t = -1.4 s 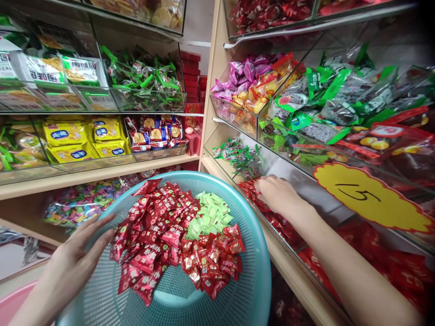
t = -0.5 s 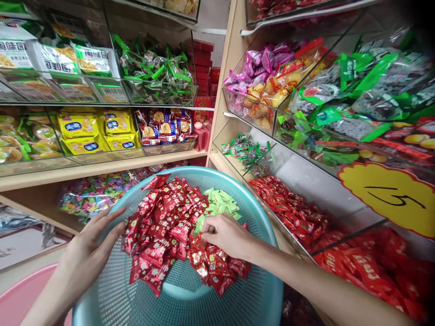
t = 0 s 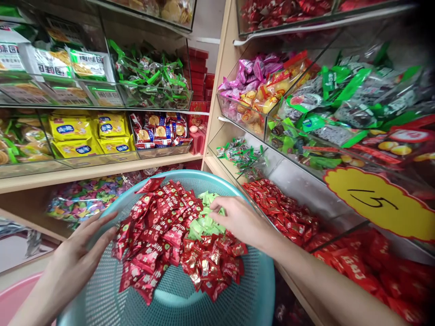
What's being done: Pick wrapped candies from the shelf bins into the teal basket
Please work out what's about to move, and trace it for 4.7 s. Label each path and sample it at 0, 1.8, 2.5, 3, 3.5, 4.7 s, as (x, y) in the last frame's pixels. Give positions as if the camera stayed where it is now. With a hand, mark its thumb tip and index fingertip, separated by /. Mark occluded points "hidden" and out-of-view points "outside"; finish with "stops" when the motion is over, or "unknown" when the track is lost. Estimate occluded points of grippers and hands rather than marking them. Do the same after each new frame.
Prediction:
red and gold wrapped candy: hidden hidden hidden (220, 218) (198, 239) hidden
right hand: (213, 213)/(212, 214) (258, 198)/(250, 197) (262, 194)/(254, 191) (231, 218)/(218, 216) (202, 241)/(195, 242) (263, 196)/(258, 198)

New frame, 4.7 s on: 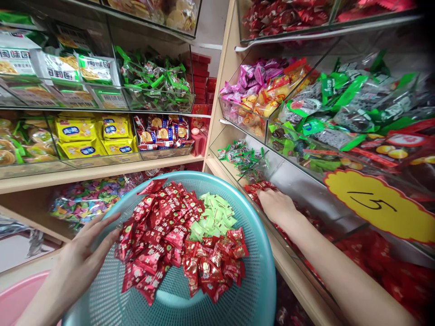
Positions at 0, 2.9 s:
left hand: (121, 234)/(121, 218) (111, 236)/(118, 218)
right hand: (263, 198)/(259, 200) (255, 186)/(250, 189)

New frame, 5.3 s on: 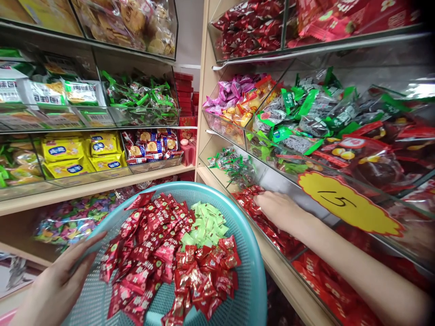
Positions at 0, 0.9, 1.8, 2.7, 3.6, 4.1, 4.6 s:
right hand: (264, 203)/(259, 209) (260, 193)/(256, 198) (252, 199)/(249, 203) (208, 259)/(206, 263) (253, 187)/(248, 191) (241, 191)/(237, 192) unknown

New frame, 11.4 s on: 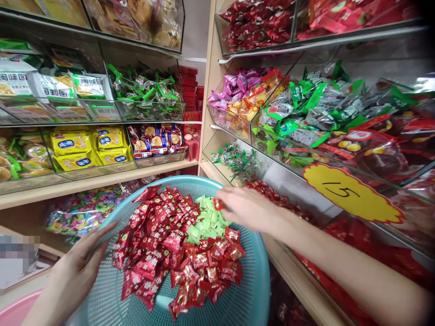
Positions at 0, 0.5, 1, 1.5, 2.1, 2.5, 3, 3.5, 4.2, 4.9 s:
red and gold wrapped candy: (219, 204) (189, 247) hidden hidden hidden hidden hidden hidden hidden hidden
red and gold wrapped candy: hidden hidden hidden hidden (249, 194) (234, 198) (199, 248) hidden hidden hidden
right hand: (228, 210)/(222, 205) (198, 253)/(198, 255) (244, 189)/(246, 189) (258, 200)/(254, 195) (258, 204)/(255, 196) (233, 204)/(236, 200) (202, 260)/(203, 255) (253, 205)/(253, 204) (278, 226)/(267, 218) (272, 203)/(267, 206)

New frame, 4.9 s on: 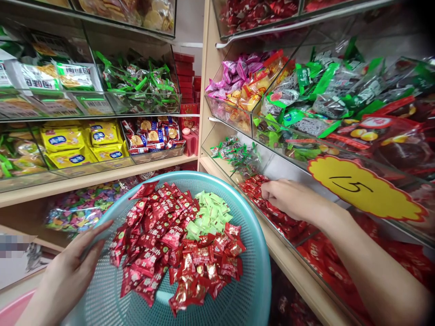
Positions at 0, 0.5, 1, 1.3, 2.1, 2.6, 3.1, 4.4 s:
red and gold wrapped candy: (264, 198) (219, 238) hidden hidden hidden hidden hidden hidden
red and gold wrapped candy: hidden hidden hidden hidden hidden (234, 205) (209, 239) hidden
right hand: (273, 198)/(268, 202) (227, 234)/(219, 240) (230, 227)/(222, 231) (256, 190)/(252, 187) (261, 202)/(252, 195) (239, 215)/(234, 208) (217, 243)/(212, 232) (291, 216)/(281, 211)

